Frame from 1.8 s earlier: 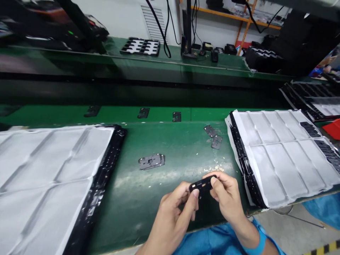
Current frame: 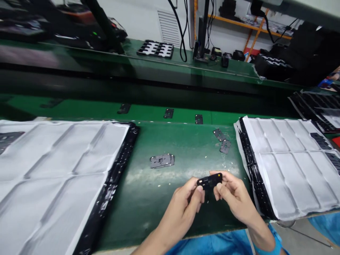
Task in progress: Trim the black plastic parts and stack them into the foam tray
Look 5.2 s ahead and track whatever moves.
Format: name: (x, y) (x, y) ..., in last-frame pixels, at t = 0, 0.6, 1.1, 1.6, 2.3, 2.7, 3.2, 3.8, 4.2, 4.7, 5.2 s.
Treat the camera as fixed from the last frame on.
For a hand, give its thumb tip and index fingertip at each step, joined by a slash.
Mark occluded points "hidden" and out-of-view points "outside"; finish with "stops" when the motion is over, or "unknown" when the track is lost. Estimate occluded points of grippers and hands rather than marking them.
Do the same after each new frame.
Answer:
black plastic plate with cutouts: (209, 181) (208, 186) (208, 187) (209, 186) (209, 185) (210, 182) (213, 179) (214, 184) (221, 185) (232, 187) (244, 188)
left hand: (202, 186)/(202, 202) (197, 178)/(195, 195) (198, 180)/(196, 196) (198, 180)/(197, 197) (201, 183)/(200, 196) (202, 180)/(205, 192) (202, 182)/(205, 187) (214, 182)/(213, 188) (253, 161)/(255, 165) (249, 163)/(250, 167) (246, 183)/(240, 192)
right hand: (214, 183)/(209, 181) (213, 187)/(206, 187) (213, 187)/(207, 193) (214, 187)/(209, 192) (215, 186)/(209, 190) (217, 184)/(212, 194) (219, 181)/(211, 189) (238, 213)/(226, 202) (277, 208)/(271, 199) (270, 214)/(268, 205) (266, 225)/(271, 207)

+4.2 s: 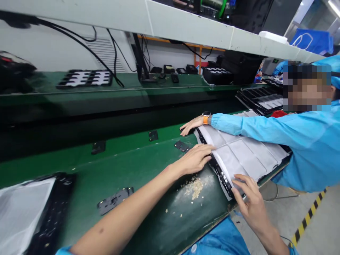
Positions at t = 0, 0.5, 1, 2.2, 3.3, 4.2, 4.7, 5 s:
black plastic plate with cutouts: (183, 194) (191, 190) (200, 186) (166, 224) (168, 231) (164, 237) (159, 241) (157, 244)
left hand: (211, 158)/(214, 161) (210, 161)/(213, 165) (198, 181)/(198, 192) (148, 224)/(163, 231) (153, 227)/(165, 243) (150, 239)/(163, 248) (142, 241)/outside (141, 243)/(153, 254)
right hand: (236, 189)/(231, 184) (236, 196)/(232, 190) (227, 208)/(224, 190) (176, 221)/(164, 213) (173, 220)/(169, 225) (166, 220)/(169, 232) (158, 226)/(158, 232) (156, 228)/(155, 233)

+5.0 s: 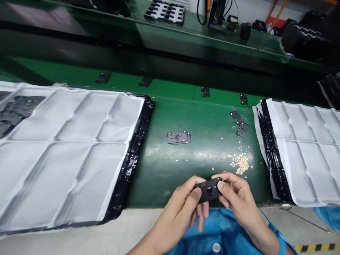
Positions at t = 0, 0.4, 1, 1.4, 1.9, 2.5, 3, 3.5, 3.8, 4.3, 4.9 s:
black plastic plate with cutouts: (209, 190) (206, 187) (193, 178) (180, 140) (181, 144) stops
black plastic plate with cutouts: (146, 82) (146, 82) (146, 82) (146, 82) (175, 91) (240, 111) (295, 178) (289, 172) (287, 168) (271, 165) (266, 163)
left hand: (205, 184)/(209, 197) (199, 178)/(203, 195) (182, 167)/(189, 172) (172, 136)/(177, 136) (164, 83)/(158, 78) (218, 123)/(214, 130) (236, 170)/(231, 180) (240, 172)/(236, 180) (241, 172)/(236, 181) (238, 171)/(232, 179) (236, 169)/(233, 177)
right hand: (218, 181)/(211, 182) (213, 179)/(208, 181) (203, 181)/(198, 169) (208, 179)/(199, 179) unknown

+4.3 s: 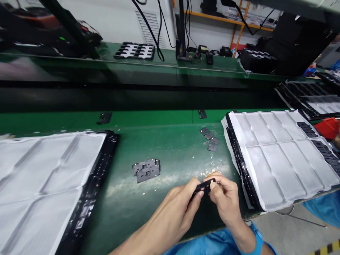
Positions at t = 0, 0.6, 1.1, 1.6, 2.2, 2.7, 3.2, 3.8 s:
black plastic plate with cutouts: (204, 186) (201, 184) (195, 184) (186, 189) (184, 192) (183, 190) (183, 192) (181, 193)
left hand: (201, 193)/(197, 203) (200, 191)/(197, 201) (196, 190)/(197, 197) (188, 182)/(188, 203) (184, 185)/(186, 202) (188, 183)/(196, 195) (188, 183)/(193, 198) (187, 186)/(195, 200)
right hand: (210, 182)/(202, 188) (209, 180)/(202, 187) (208, 188)/(201, 181) (207, 187)/(199, 187) (204, 190)/(196, 191) (206, 186)/(198, 189) (206, 190)/(196, 191) (205, 189)/(196, 193)

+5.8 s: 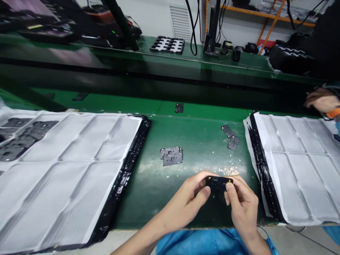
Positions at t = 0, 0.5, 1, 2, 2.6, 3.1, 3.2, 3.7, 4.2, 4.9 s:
black plastic plate with cutouts: (219, 183) (219, 183) (217, 185) (213, 187) (211, 190) (213, 194) (213, 194) (211, 197) (187, 195) (170, 158)
left hand: (213, 185)/(221, 187) (214, 176)/(219, 185) (213, 179)/(219, 187) (209, 181)/(214, 191) (204, 179)/(209, 193) (207, 188)/(210, 202) (206, 188)/(210, 203) (205, 194)/(212, 207) (182, 190)/(187, 195) (161, 163)/(162, 159)
right hand: (228, 182)/(220, 186) (227, 186)/(218, 185) (226, 186)/(218, 188) (221, 188)/(214, 185) (219, 193)/(210, 186) (220, 190)/(215, 192) (220, 190)/(215, 193) (219, 185)/(220, 198) (193, 186)/(194, 197) (179, 160)/(175, 155)

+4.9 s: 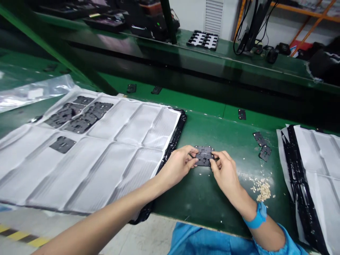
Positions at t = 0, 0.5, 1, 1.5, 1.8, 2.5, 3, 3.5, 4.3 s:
black plastic plate with cutouts: (205, 156) (212, 155) stops
black plastic plate with cutouts: (260, 139) (260, 139) (260, 134) (274, 183) (261, 192) (259, 190) (260, 191) (261, 195) (260, 195)
left hand: (198, 159)/(198, 155) (239, 140)/(240, 138) (260, 136)/(259, 132) (280, 193)/(273, 190) (264, 194)/(261, 201) (259, 194)/(263, 200) (263, 194)/(264, 202) (265, 198)/(263, 208) (263, 197)/(260, 207)
right hand: (213, 160)/(209, 153) (231, 189)/(223, 187) (252, 201)/(250, 191) (269, 191)/(267, 196) (258, 199)/(254, 192) (267, 187)/(256, 184) (268, 190)/(259, 186) (268, 194)/(261, 192) (266, 197)/(258, 191)

